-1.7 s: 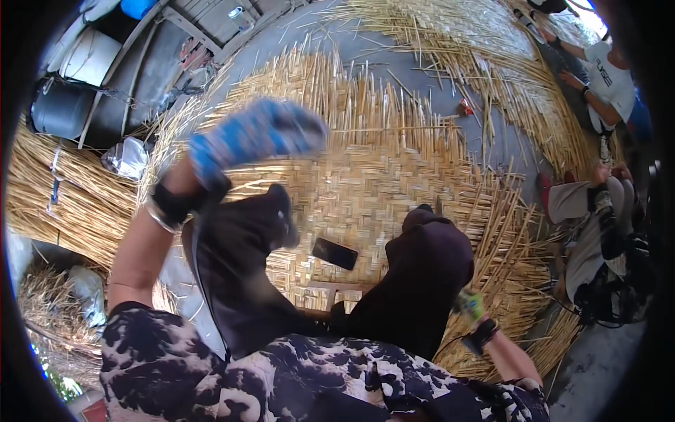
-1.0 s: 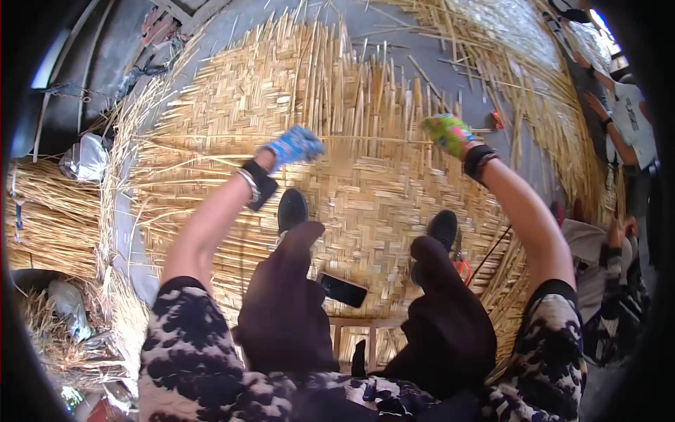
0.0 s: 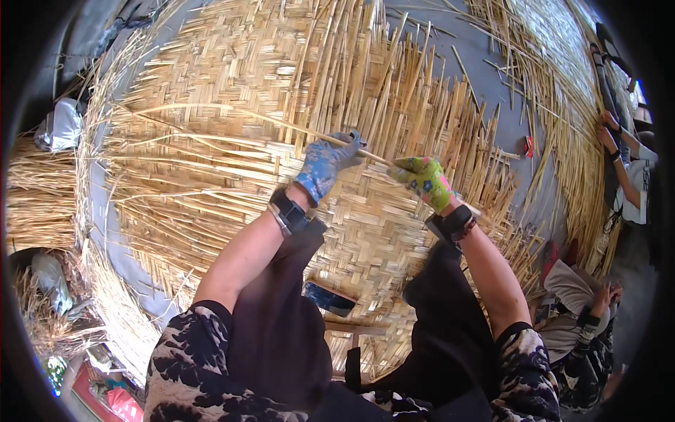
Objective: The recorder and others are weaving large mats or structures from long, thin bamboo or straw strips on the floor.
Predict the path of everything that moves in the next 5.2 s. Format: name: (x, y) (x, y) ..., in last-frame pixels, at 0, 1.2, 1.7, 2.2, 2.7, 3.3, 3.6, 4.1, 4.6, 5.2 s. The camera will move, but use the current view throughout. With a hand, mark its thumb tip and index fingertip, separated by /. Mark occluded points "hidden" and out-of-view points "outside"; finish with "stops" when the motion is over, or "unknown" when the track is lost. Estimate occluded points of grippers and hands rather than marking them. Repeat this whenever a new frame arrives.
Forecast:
long thin reed strip: (322, 137) (327, 149) (318, 152) (207, 145) stops
left hand: (358, 150)/(355, 148) (376, 178)/(375, 175) (360, 166)/(358, 166) (344, 154)/(343, 148) (313, 105)/(316, 107) (307, 90)/(318, 99) (301, 82)/(307, 91) (281, 96)/(292, 104) (303, 103)/(309, 104) (299, 121)/(303, 114)
right hand: (395, 170)/(393, 166) (392, 195)/(385, 203) (373, 192)/(372, 185) (373, 141)/(365, 132) (364, 119)/(366, 110) (397, 101)/(378, 100) (404, 106)/(392, 95) (351, 103)/(346, 97) (348, 102)/(336, 92) (365, 92)/(353, 84)

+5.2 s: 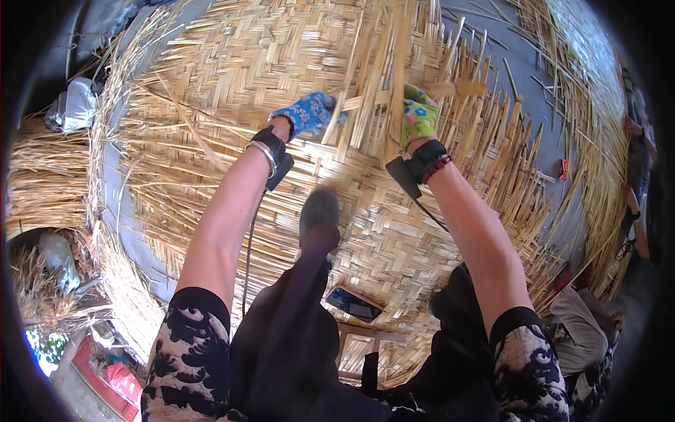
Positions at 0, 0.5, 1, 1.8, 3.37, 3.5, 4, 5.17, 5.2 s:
long thin reed strip: (211, 154) (414, 147) (405, 149) (369, 156) (377, 155) stops
left hand: (336, 119)/(340, 111) (321, 118)/(320, 110) (309, 120)/(307, 117) (325, 128)/(321, 118) (425, 162)/(414, 157) (429, 151)/(418, 150) (431, 152)/(417, 152) (431, 158)/(429, 155) (432, 162)/(434, 158)
right hand: (412, 95)/(399, 85) (485, 186)/(488, 177) (419, 155)/(421, 151) (411, 166)/(418, 166) (476, 170)/(475, 160) (470, 156)/(469, 149) (450, 156)/(461, 150) (470, 158)/(468, 151) (466, 163)/(465, 154)

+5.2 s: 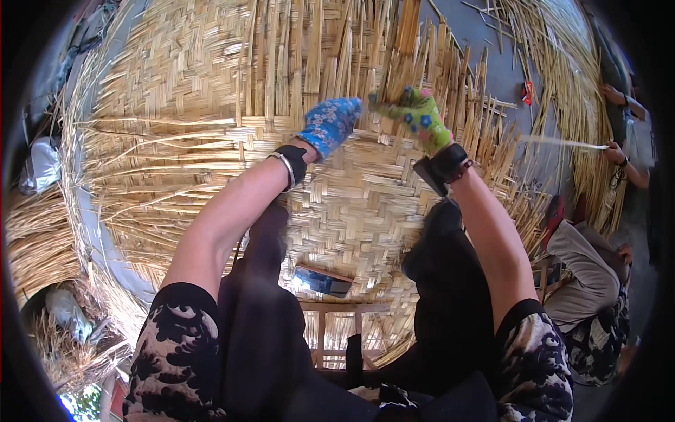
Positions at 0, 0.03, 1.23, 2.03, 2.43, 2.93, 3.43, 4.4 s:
left hand: (353, 112)/(351, 109) (355, 115)/(358, 111) (381, 135)/(370, 122) (408, 132)/(397, 128) (396, 123)/(390, 124) (393, 131)/(392, 125) (437, 143)/(435, 129) (439, 128)/(426, 129)
right hand: (392, 100)/(389, 93) (388, 106)/(386, 96) (441, 144)/(443, 141) (455, 137)/(451, 130) (405, 112)/(406, 99) (435, 121)/(430, 113) (461, 157)/(462, 150) (454, 137)/(446, 123)

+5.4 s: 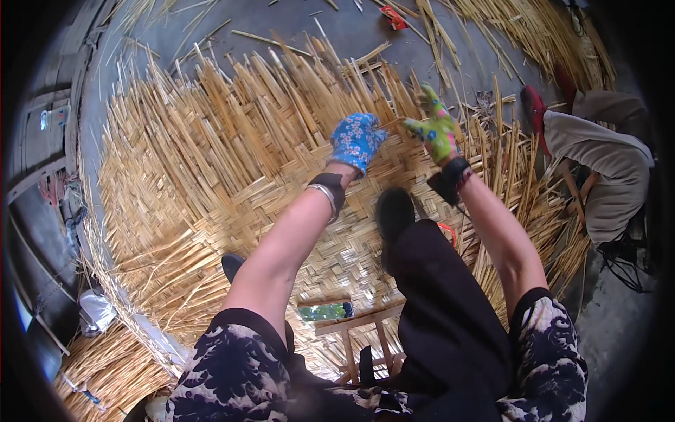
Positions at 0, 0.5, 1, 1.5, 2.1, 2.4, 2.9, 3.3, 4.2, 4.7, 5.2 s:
long thin reed strip: hidden hidden hidden hidden hidden hidden hidden (505, 272) outside (345, 393) outside
left hand: (385, 130)/(375, 125) (385, 129)/(373, 128) (373, 127)/(370, 110) (375, 141)/(346, 119) (284, 147)/(284, 115) unknown
right hand: (408, 119)/(417, 95) (412, 109)/(397, 102) (384, 123)/(387, 109) (387, 126)/(398, 110) (466, 295)/(466, 291) (478, 294)/(476, 290) (459, 282)/(458, 280) (490, 310)/(491, 299) outside unknown

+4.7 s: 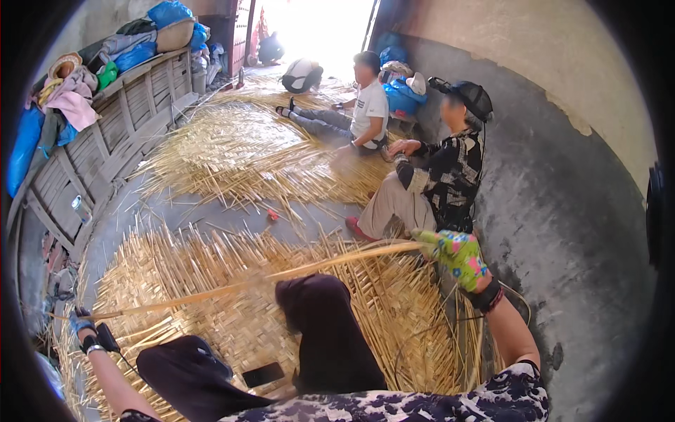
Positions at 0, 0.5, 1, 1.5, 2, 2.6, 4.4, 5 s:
long thin reed strip: (248, 285) (224, 256) (216, 264) (211, 266) (222, 273) (229, 264) (221, 297) (230, 287)
left hand: (74, 305)/(79, 302) (99, 276)/(103, 273) (100, 270)/(103, 263) (99, 273)/(100, 266) (122, 279)/(118, 267) (109, 271)/(108, 264) (169, 318)/(165, 313) (237, 281)/(234, 266)
right hand: (429, 253)/(424, 234) (374, 227)/(355, 229) (352, 234)/(339, 233) (357, 250)/(346, 243) (338, 256)/(341, 256) (344, 250)/(339, 247) (337, 225)/(339, 220) (171, 244)/(160, 213)

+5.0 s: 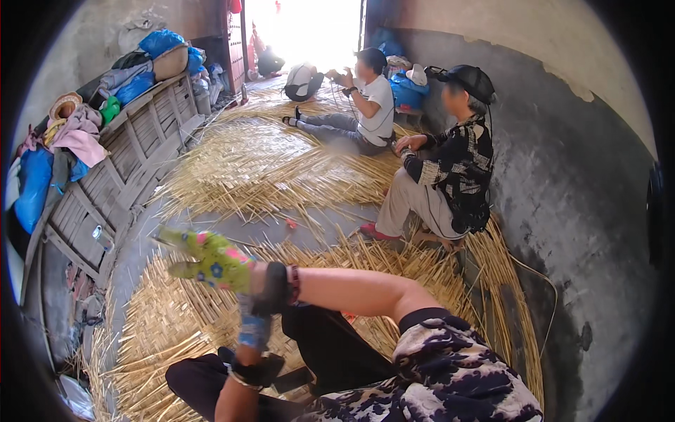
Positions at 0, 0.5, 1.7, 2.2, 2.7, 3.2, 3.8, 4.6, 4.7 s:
long thin reed strip: (257, 292) (266, 282) (216, 310) (221, 313) (224, 314) (232, 316) (228, 316) (236, 322) (228, 330)
left hand: (263, 286)/(259, 271) (91, 300)/(93, 296) (224, 312)/(222, 309) (224, 314)/(224, 311) (229, 314)/(229, 313) (227, 313)/(224, 311) (222, 316)/(221, 315) (209, 322)/(202, 321) (208, 321)/(201, 319)
right hand: (197, 254)/(183, 225) (294, 277)/(288, 280) (227, 302)/(231, 306) (229, 306)/(230, 312) (235, 309)/(236, 313) (243, 312)/(243, 319) (237, 314)/(238, 315) (244, 323)/(245, 323) (245, 321)/(246, 322)

